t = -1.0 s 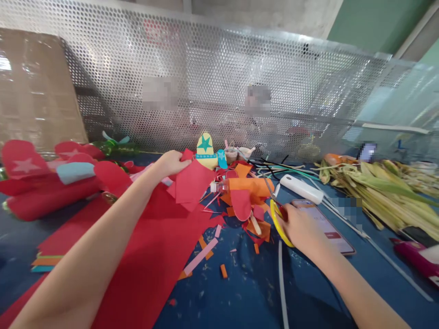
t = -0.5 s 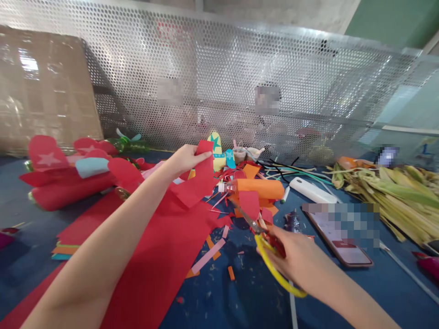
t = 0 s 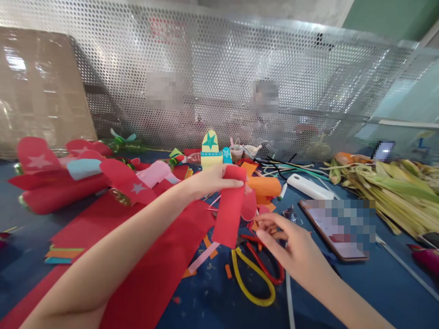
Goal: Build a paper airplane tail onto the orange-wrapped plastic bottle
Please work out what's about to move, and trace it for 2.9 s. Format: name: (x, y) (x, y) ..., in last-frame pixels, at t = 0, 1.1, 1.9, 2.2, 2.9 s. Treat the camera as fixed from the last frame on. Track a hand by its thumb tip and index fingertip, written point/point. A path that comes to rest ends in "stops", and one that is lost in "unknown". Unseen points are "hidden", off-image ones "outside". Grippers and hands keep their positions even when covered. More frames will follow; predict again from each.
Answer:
scissors with yellow and red handles: (250, 260) (250, 260) (250, 260) (256, 272) (193, 249)
red paper strip: (230, 207) (252, 245) (280, 203) (274, 207) (249, 269)
left hand: (249, 185)/(249, 188) (228, 188)/(227, 182) outside/(287, 270) outside/(292, 290) (194, 321)/(225, 265)
right hand: (258, 230)/(255, 224) (256, 234)/(251, 233) (284, 200)/(284, 197) (279, 203)/(279, 200) (248, 257)/(244, 261)

